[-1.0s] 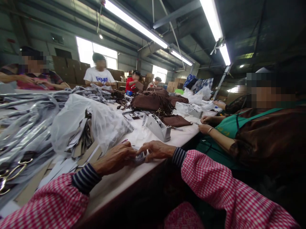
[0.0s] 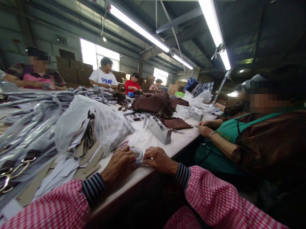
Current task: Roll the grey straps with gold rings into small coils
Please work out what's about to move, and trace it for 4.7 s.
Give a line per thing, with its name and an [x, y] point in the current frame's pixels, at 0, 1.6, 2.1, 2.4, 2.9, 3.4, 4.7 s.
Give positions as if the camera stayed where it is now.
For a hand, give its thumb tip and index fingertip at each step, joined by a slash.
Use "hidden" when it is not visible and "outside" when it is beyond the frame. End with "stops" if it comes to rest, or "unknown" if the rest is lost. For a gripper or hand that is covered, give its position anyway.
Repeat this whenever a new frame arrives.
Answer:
grey plastic-sleeved strap: [137, 156] [137, 159] [138, 159] [138, 160] [139, 160] [136, 144] [131, 154]
narrow paper strip: hidden hidden hidden hidden [103, 144] [151, 140] [142, 160]
left hand: [138, 163]/[134, 166] [140, 168]/[136, 171] [140, 171]/[140, 166] unknown
right hand: [140, 164]/[142, 165] [124, 146]/[123, 146] [104, 162]/[101, 160] [93, 172]/[94, 174] [110, 148]/[109, 150] [150, 145]/[149, 142] [136, 151]/[132, 156]

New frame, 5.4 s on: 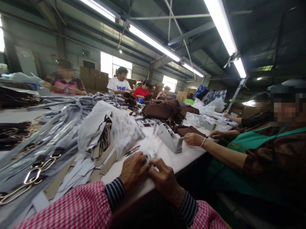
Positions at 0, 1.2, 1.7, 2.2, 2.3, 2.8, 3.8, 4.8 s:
narrow paper strip: hidden [150, 170] hidden hidden hidden hidden [146, 163] [144, 166]
left hand: [148, 164]/[144, 167] [141, 169]/[145, 167] [142, 167]/[145, 168] [142, 169]/[144, 168] [142, 169]/[143, 169] [148, 170]/[146, 168] [144, 165]/[143, 166] [145, 158]/[142, 155]
right hand: [152, 169]/[148, 173] [153, 166]/[152, 161] [146, 167]/[145, 168] [148, 165]/[148, 167] [147, 165]/[145, 167] [145, 164]/[144, 164] [148, 170]/[146, 172] [146, 165]/[144, 161]

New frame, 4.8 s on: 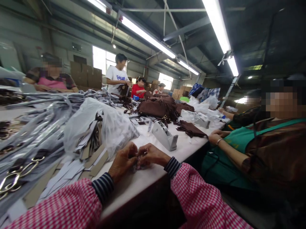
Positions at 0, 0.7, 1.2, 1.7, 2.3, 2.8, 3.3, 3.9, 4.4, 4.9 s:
grey plastic-sleeved strap: [137, 163] [135, 154] [136, 154] [137, 154] [129, 155] [137, 152] [135, 151] [135, 156] [135, 154] [126, 152]
narrow paper strip: [138, 165] hidden hidden hidden hidden [141, 151] [139, 149] hidden hidden [131, 147]
left hand: [139, 157]/[136, 154] [138, 162]/[136, 161] [139, 162]/[139, 158] [140, 158]/[135, 162] [136, 152]/[132, 156] [138, 156]/[137, 158] [138, 155]/[137, 156] [138, 161]/[136, 162] [137, 160]/[134, 163] [131, 147]/[129, 151]
right hand: [140, 164]/[138, 160] [137, 162]/[139, 159] [139, 159]/[139, 159] [141, 160]/[139, 159] [139, 165]/[133, 150] [177, 131]/[177, 135] [144, 150]/[142, 145] [141, 158]/[140, 159] [140, 163]/[137, 160] [136, 150]/[132, 147]

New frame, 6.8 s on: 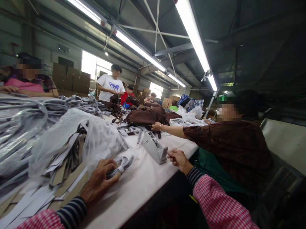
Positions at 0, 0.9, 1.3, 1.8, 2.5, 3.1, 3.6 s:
grey plastic-sleeved strap: [120, 166] [122, 163] [122, 163] [121, 161] [119, 163] [126, 193] [91, 76]
narrow paper strip: [121, 169] [123, 165] [123, 165] [122, 162] [122, 159] hidden hidden
left hand: [120, 172]/[118, 176] [123, 170]/[121, 175] [122, 170]/[120, 175] [121, 169]/[119, 173] [122, 160]/[116, 167] [123, 185]/[116, 194] [109, 200]/[104, 203]
right hand: [166, 152]/[170, 153] [126, 167]/[130, 173] [124, 168]/[128, 174] [122, 162]/[127, 174] [130, 171]/[129, 174] [137, 189]/[133, 194] [120, 114]/[122, 114]

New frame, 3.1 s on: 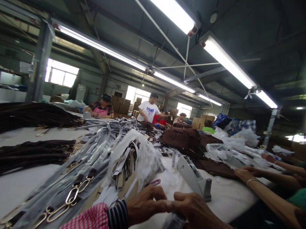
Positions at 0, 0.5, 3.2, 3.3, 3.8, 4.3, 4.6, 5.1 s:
grey plastic-sleeved strap: [173, 221] [146, 107] hidden hidden hidden hidden hidden hidden
left hand: [173, 207]/[166, 215] [154, 223]/[151, 224] unknown
right hand: [184, 222]/[180, 226] [162, 135]/[163, 135] unknown

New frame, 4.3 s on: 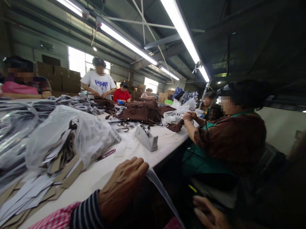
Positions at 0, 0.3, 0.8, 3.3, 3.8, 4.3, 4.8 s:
grey plastic-sleeved strap: [162, 190] [151, 180] [145, 181] hidden [131, 168] [131, 192] [129, 152]
left hand: [144, 176]/[144, 179] [148, 184]/[145, 185] [145, 183]/[146, 193] unknown
right hand: [193, 202]/[195, 186] [157, 183]/[150, 174] [154, 168]/[146, 162] unknown

